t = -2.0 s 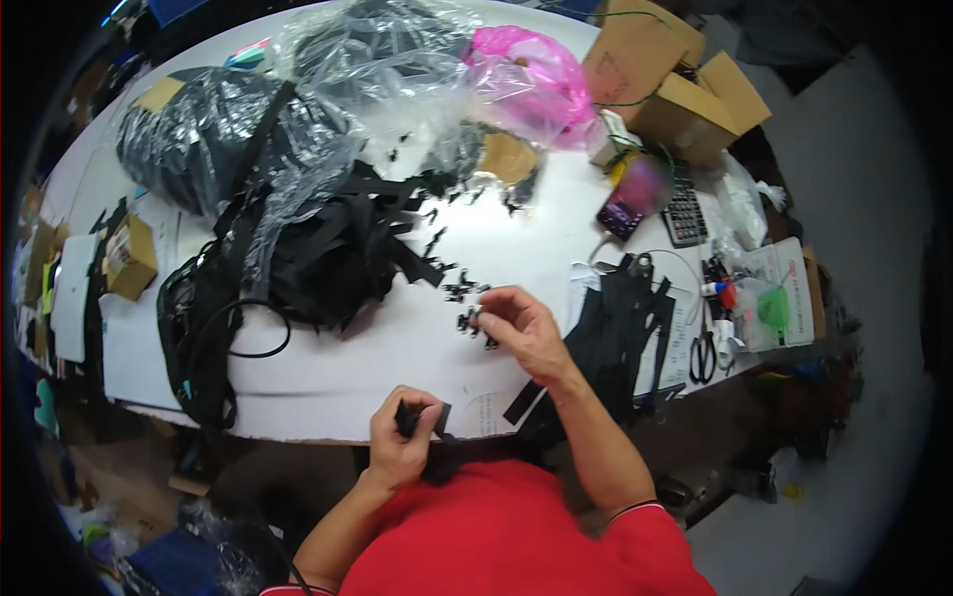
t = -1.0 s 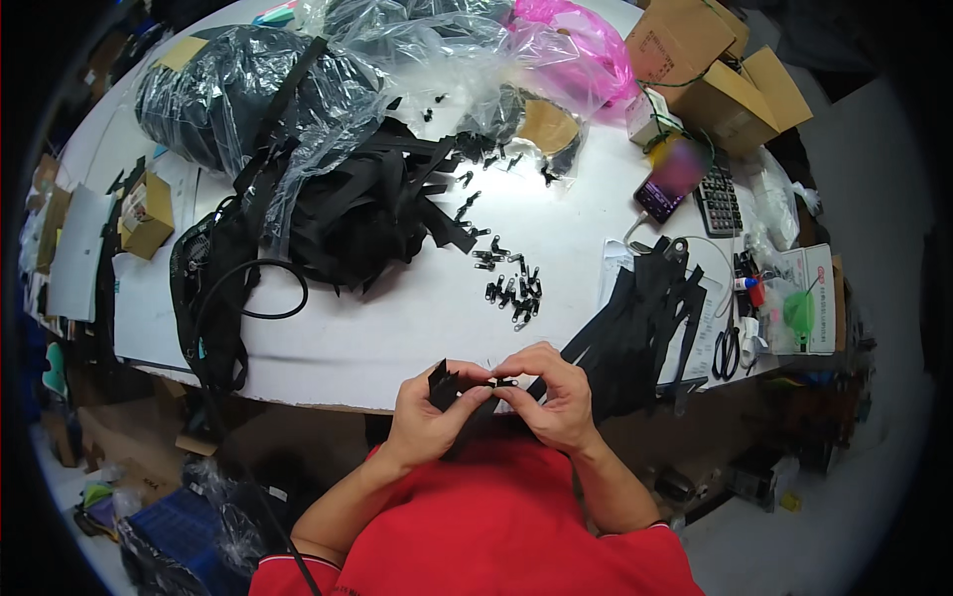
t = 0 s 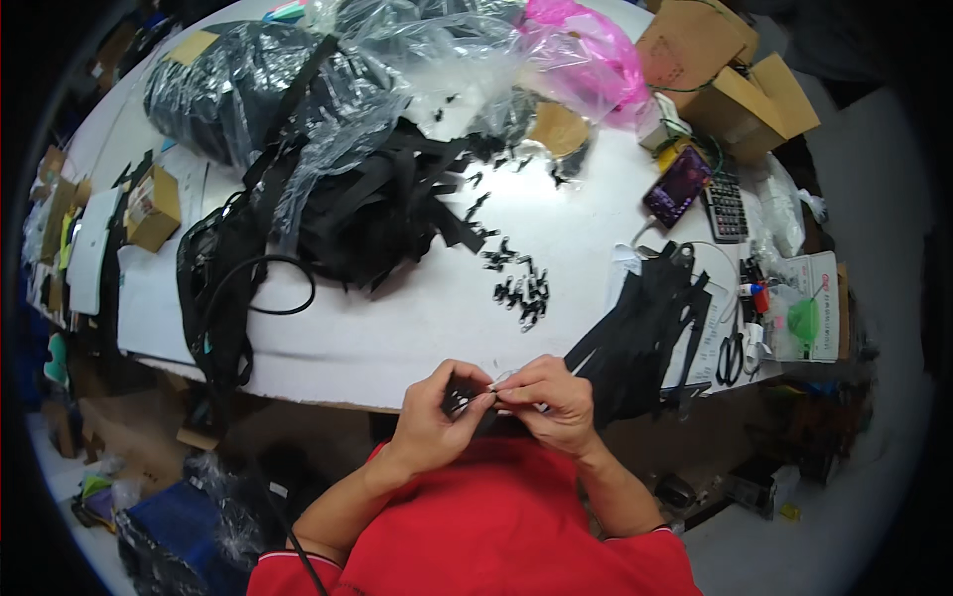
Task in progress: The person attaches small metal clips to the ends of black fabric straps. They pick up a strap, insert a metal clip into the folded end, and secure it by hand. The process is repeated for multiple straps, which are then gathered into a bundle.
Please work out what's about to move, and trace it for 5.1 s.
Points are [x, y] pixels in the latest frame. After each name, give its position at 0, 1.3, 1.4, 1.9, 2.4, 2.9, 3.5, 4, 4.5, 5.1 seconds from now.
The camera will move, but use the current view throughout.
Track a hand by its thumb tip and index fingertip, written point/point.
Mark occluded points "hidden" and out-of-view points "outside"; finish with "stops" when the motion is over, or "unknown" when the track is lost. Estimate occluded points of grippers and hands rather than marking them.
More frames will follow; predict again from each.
bundle of black fabric straps: [459, 399] [442, 393] [440, 393] [447, 398] [442, 403] [444, 373] [478, 394] [474, 412] [454, 393] [453, 403]
small metal clip: hidden hidden hidden hidden hidden hidden hidden hidden [505, 293] [500, 385]
left hand: [487, 395]/[482, 381] [475, 388]/[487, 375] [473, 386]/[483, 373] [477, 387]/[485, 372] [469, 389]/[472, 378] [474, 382]/[476, 384] [494, 395]/[513, 390] [481, 388]/[486, 381] [470, 383]/[472, 376] [487, 393]/[487, 374]
right hand: [501, 410]/[505, 399] [492, 393]/[491, 386] [490, 395]/[492, 385] [488, 391]/[493, 386] [486, 390]/[493, 385] [473, 428]/[484, 422] [519, 388]/[518, 358] [499, 385]/[497, 375] [511, 301]/[513, 295] [502, 397]/[510, 380]

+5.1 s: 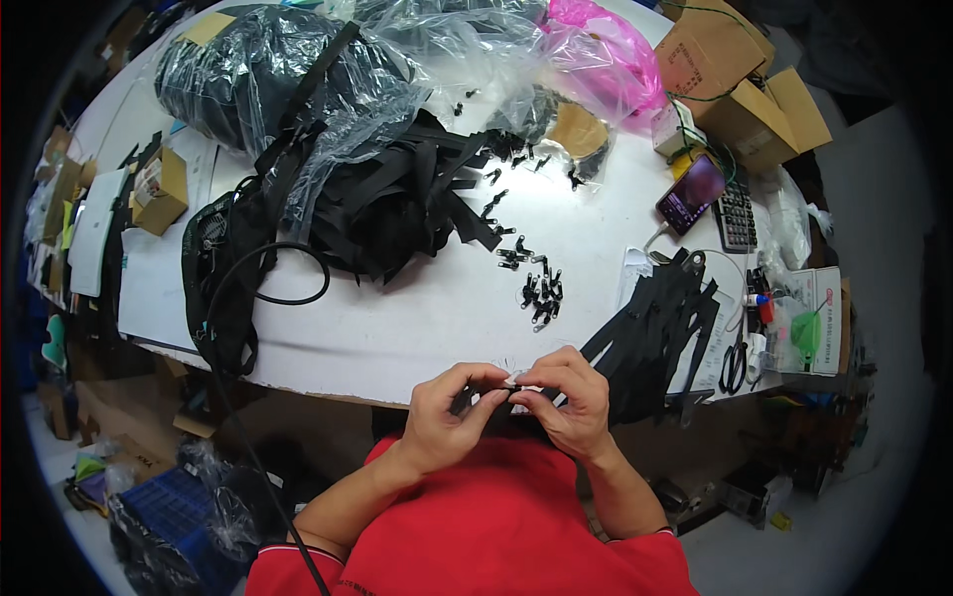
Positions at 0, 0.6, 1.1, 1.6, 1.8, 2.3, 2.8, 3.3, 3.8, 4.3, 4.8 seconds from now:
bundle of black fabric straps: [465, 401] [468, 400] [480, 406] [483, 405] [483, 403] [475, 396] [473, 402] [479, 404] [463, 400] [459, 393] [456, 390]
small metal clip: [512, 384] [511, 390] [519, 397] [515, 395] [516, 392] [534, 379] [518, 396] [508, 395] [509, 381] [507, 392] [500, 385]
right hand: [514, 397]/[523, 380] [513, 404]/[519, 388] [520, 409]/[522, 393] [519, 406]/[523, 391] [527, 398]/[529, 384] [535, 389]/[537, 373] [523, 404]/[527, 387] [527, 403]/[524, 395] [511, 396]/[518, 380] [511, 401]/[507, 397] [503, 400]/[505, 392]

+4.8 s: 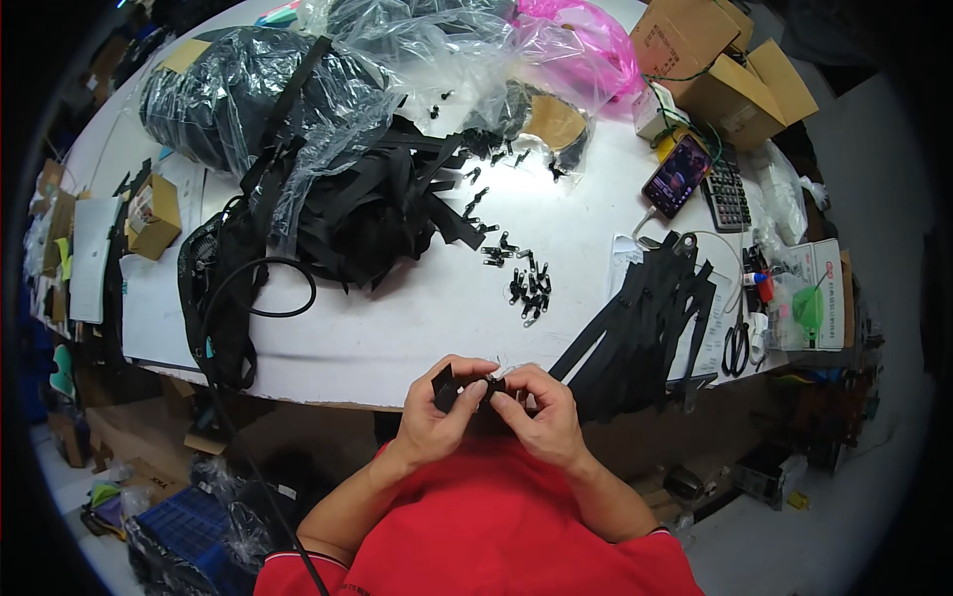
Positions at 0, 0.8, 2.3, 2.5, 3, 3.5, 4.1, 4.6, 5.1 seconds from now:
bundle of black fabric straps: [448, 390] [461, 406] [456, 384] [462, 362] [452, 379] [481, 405] [456, 393] [453, 394] [457, 404]
small metal clip: hidden hidden hidden hidden hidden hidden [530, 293] [512, 370] [508, 388]
left hand: [480, 387]/[492, 379] [473, 385]/[487, 376] [485, 387]/[485, 386] [470, 365]/[495, 354] [472, 370]/[488, 361] [480, 386]/[483, 374] [475, 381]/[477, 375] [487, 393]/[485, 380] [491, 398]/[486, 384]
right hand: [496, 397]/[498, 389] [490, 397]/[492, 394] [482, 416]/[495, 409] [528, 400]/[536, 402] [524, 380]/[521, 357] [503, 371]/[501, 364] [536, 297]/[535, 285] [524, 368]/[513, 364] [513, 395]/[516, 378]

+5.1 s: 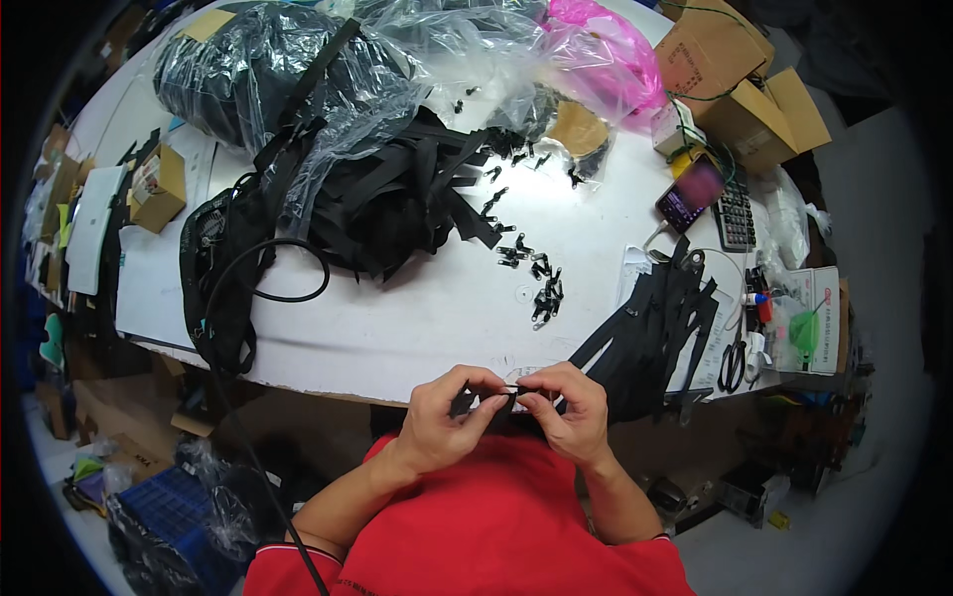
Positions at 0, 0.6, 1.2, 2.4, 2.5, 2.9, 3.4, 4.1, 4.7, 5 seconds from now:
bundle of black fabric straps: [465, 402] [469, 402] [472, 404] [474, 403] [474, 403] [485, 416] [473, 403] [455, 390] [453, 389] [461, 402]
left hand: [498, 399]/[494, 384] [504, 397]/[497, 382] [504, 400]/[500, 384] [503, 399]/[500, 385] [502, 400]/[500, 383] [498, 403]/[517, 382] [491, 393]/[503, 379] stops
right hand: [520, 397]/[525, 380] [532, 387]/[533, 375] [529, 394]/[525, 377] [527, 398]/[530, 391] [527, 397]/[530, 392] [526, 396]/[531, 396] [513, 401]/[510, 396] [508, 401]/[506, 396] stops

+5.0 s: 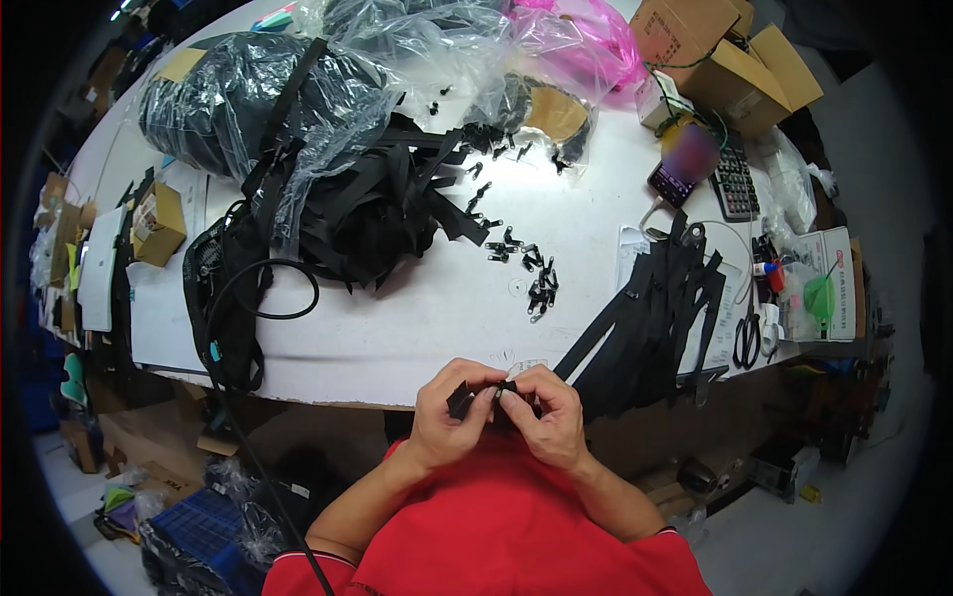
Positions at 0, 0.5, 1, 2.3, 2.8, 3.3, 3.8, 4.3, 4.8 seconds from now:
bundle of black fabric straps: [462, 401] [459, 399] [469, 381] [440, 386] [467, 399] [457, 397] stops
small metal clip: hidden hidden hidden hidden hidden [501, 256] [512, 368] [507, 390] [499, 389]
left hand: [490, 389]/[500, 377] [488, 388]/[490, 382] [501, 392]/[498, 392] [457, 361]/[464, 341] [495, 389]/[495, 383] [485, 388]/[485, 383] stops
right hand: [503, 397]/[509, 395] [502, 392]/[512, 381] [502, 405]/[513, 399] [529, 381]/[530, 358] [514, 359]/[512, 349] [514, 265]/[514, 256] [523, 371]/[521, 353] [512, 399]/[519, 372] [507, 398]/[511, 378]

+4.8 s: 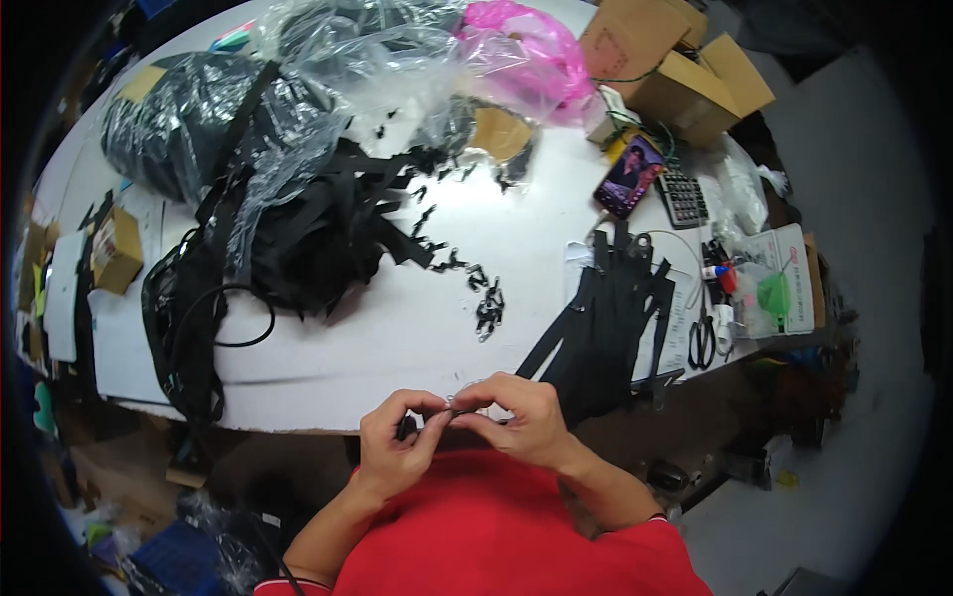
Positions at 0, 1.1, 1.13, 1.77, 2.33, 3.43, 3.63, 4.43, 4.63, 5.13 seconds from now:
bundle of black fabric straps: [408, 426] [406, 413] [403, 409] [406, 416] [409, 417] [397, 391] [403, 391] [419, 381] [424, 386] [409, 368]
black fabric strap: hidden hidden hidden hidden hidden hidden hidden [517, 379] [570, 317] [456, 368]
left hand: [441, 412]/[439, 402] [439, 405]/[447, 390] [438, 405]/[446, 389] [434, 402]/[443, 388] [431, 402]/[442, 391] [428, 396]/[433, 390] [432, 399]/[437, 398] [431, 388]/[455, 372] [439, 381]/[464, 374] [447, 370]/[441, 378]
right hand: [460, 418]/[462, 398] [457, 407]/[457, 404] [457, 405]/[457, 402] [447, 406]/[451, 404] [445, 410]/[452, 410] [449, 400]/[448, 391] [449, 405]/[451, 397] [521, 377]/[525, 381] [566, 336]/[574, 337] [471, 406]/[477, 377]

